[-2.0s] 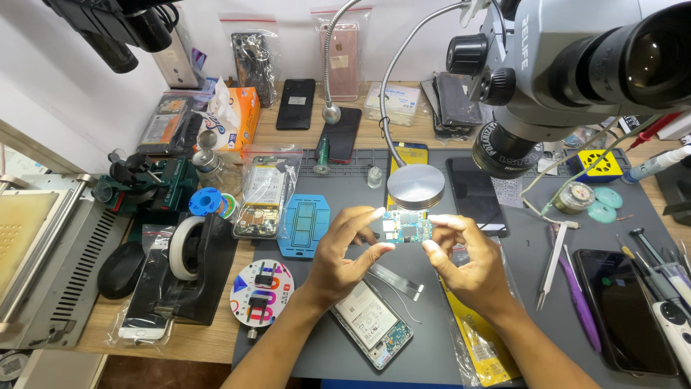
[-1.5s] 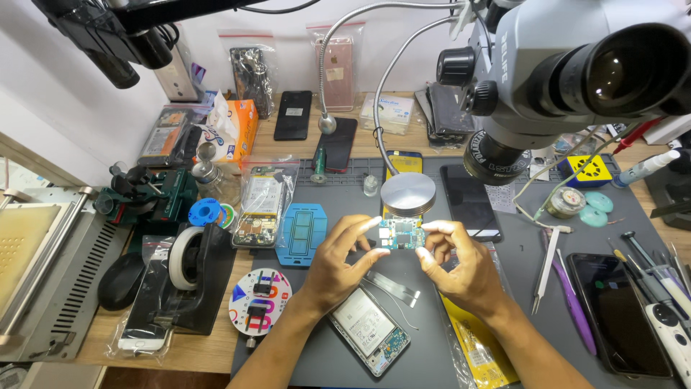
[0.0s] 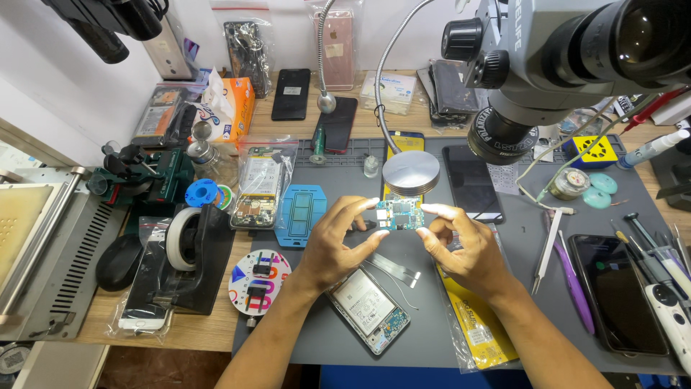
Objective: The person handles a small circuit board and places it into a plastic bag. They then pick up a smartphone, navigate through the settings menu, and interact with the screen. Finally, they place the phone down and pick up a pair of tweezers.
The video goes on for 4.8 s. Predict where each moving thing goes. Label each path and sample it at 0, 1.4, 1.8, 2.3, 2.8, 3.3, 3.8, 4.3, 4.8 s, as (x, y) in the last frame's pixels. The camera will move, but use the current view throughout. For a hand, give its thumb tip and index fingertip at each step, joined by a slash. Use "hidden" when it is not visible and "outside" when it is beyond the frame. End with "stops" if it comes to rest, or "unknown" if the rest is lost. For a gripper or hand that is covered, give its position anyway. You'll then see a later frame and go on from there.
small circuit board: (399, 215) (400, 216) (405, 215) (407, 249) (410, 279) (334, 252) (365, 267) (409, 300) (423, 306)
left hand: (381, 232)/(377, 203) (379, 237)/(372, 205) (381, 236)/(379, 204) (386, 279)/(380, 248) (393, 310)/(383, 272) (326, 281)/(308, 254) (354, 295)/(339, 267) (399, 330)/(385, 291) (408, 331)/(402, 301)
right hand: (424, 231)/(426, 214) (423, 236)/(428, 213) (426, 236)/(435, 210) (434, 273)/(434, 243) (449, 304)/(446, 289) (481, 274)/(480, 263) (516, 263)/(512, 255) (446, 311)/(442, 302) (452, 312)/(451, 308)

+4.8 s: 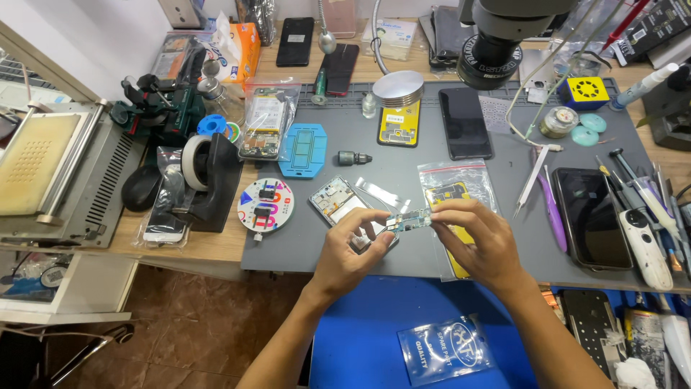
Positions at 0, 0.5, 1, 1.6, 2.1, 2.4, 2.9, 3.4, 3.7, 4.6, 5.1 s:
small circuit board: (408, 221) (425, 209) (474, 198) (460, 214) stops
metal tweezers: (532, 178) (532, 178) (532, 178) (532, 178) (532, 178) (532, 178) (536, 179) (528, 201) stops
left hand: (392, 236)/(389, 214) (391, 223)/(393, 208) (356, 213)/(361, 203) (355, 214)/(358, 204) (355, 215)/(358, 205) (356, 217)/(358, 208) (355, 218)/(358, 208) (357, 218)/(361, 209) (351, 217)/(355, 207) stops
right hand: (434, 225)/(431, 217) (447, 212)/(449, 204) (498, 196)/(501, 191) (482, 208)/(481, 203) (480, 213)/(478, 207) (484, 215)/(481, 208) (519, 195)/(531, 186) (530, 191)/(533, 183) (530, 128)/(517, 113) (477, 209)/(473, 208) (473, 219)/(472, 199)

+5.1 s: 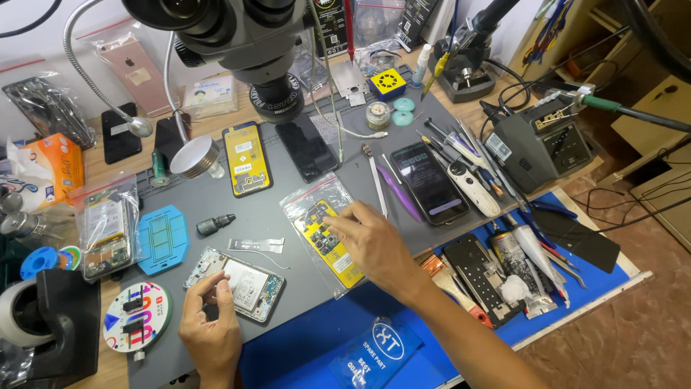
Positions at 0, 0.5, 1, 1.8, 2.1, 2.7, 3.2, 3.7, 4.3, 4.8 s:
black smartphone in a case: (428, 183) (428, 183) (436, 186) (296, 236) (292, 233) (286, 224) (284, 224) (283, 222) (286, 218) (294, 213)
left hand: (221, 285)/(221, 274) (216, 287)/(217, 278) (281, 284)/(284, 271) (237, 247)/(284, 215) (241, 240)/(276, 209) (284, 257)/(264, 203) (286, 253)/(262, 200) (283, 252)/(258, 197) (285, 249)/(260, 196) (277, 240)/(271, 214)
right hand: (333, 234)/(325, 216) (428, 230)/(473, 193) (433, 214)/(481, 182) (327, 298)/(346, 227) (321, 252)/(316, 209) (311, 245)/(302, 208) (312, 237)/(301, 206) (310, 241)/(303, 205) (308, 259)/(306, 199) (308, 240)/(309, 188)

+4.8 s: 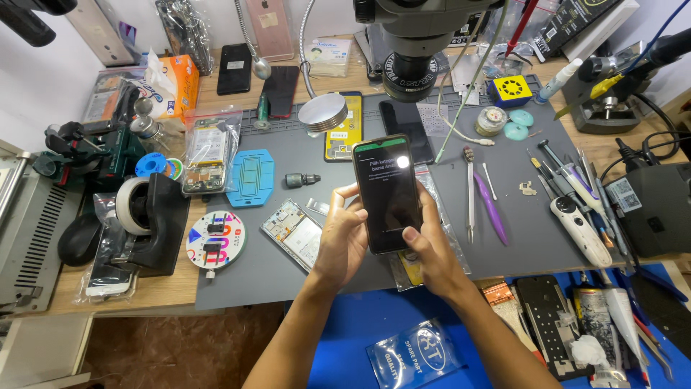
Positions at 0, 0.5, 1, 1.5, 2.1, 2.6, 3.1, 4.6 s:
black smartphone in a case: (389, 193) (399, 188) (401, 189) (407, 193) stops
left hand: (364, 214)/(363, 187) (364, 213)/(372, 177) (384, 232)/(372, 179) (390, 238)/(375, 182) (388, 238)/(374, 182) stops
right hand: (406, 226)/(412, 174) (429, 219)/(424, 173) (431, 217)/(425, 180) (410, 192)/(432, 167) (419, 189)/(428, 173) (407, 236)/(427, 196) (427, 223)/(428, 198) (432, 192)/(420, 169)

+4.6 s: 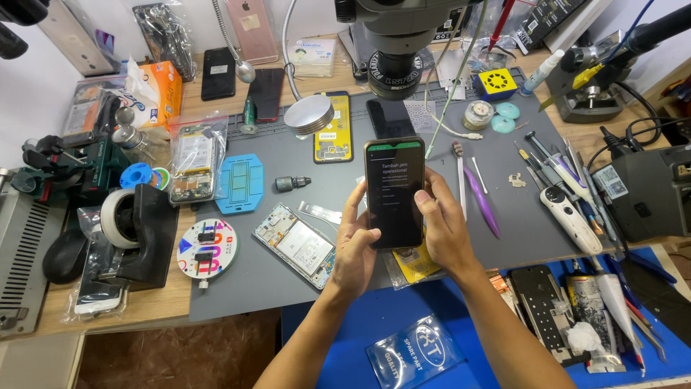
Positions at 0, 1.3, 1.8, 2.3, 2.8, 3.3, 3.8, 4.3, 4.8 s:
right hand: (421, 190)/(408, 167) (381, 204)/(408, 175) (411, 193)/(406, 172) (394, 239)/(409, 185) (411, 227)/(407, 196) (407, 233)/(409, 193) (399, 239)/(409, 193) (419, 216)/(408, 197) (416, 214)/(406, 199)

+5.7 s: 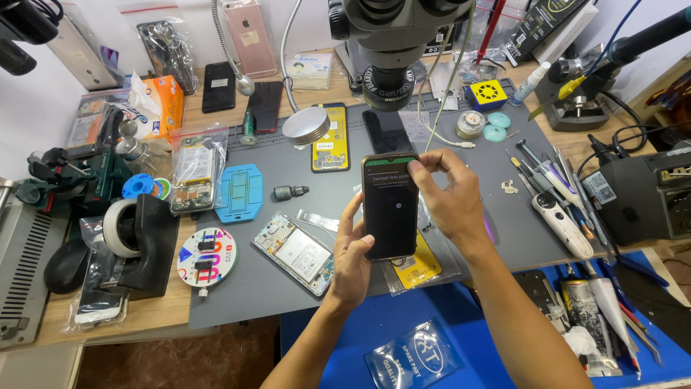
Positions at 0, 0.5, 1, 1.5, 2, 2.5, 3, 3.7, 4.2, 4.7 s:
black smartphone in a case: (390, 206) (397, 209) (416, 209) (427, 208) (424, 205) (415, 205) stops
left hand: (372, 242)/(361, 194) (377, 244)/(366, 196) (393, 241)/(384, 194) (404, 243)/(393, 194) (402, 240)/(390, 190) (393, 240)/(382, 193) stops
right hand: (412, 165)/(415, 164) (436, 175)/(421, 169) (437, 201)/(433, 185) (430, 209)/(442, 180) (415, 205)/(437, 175) (432, 205)/(431, 180) (400, 210)/(431, 177) (452, 171)/(447, 166) (456, 172)/(444, 168) (439, 207)/(430, 190)

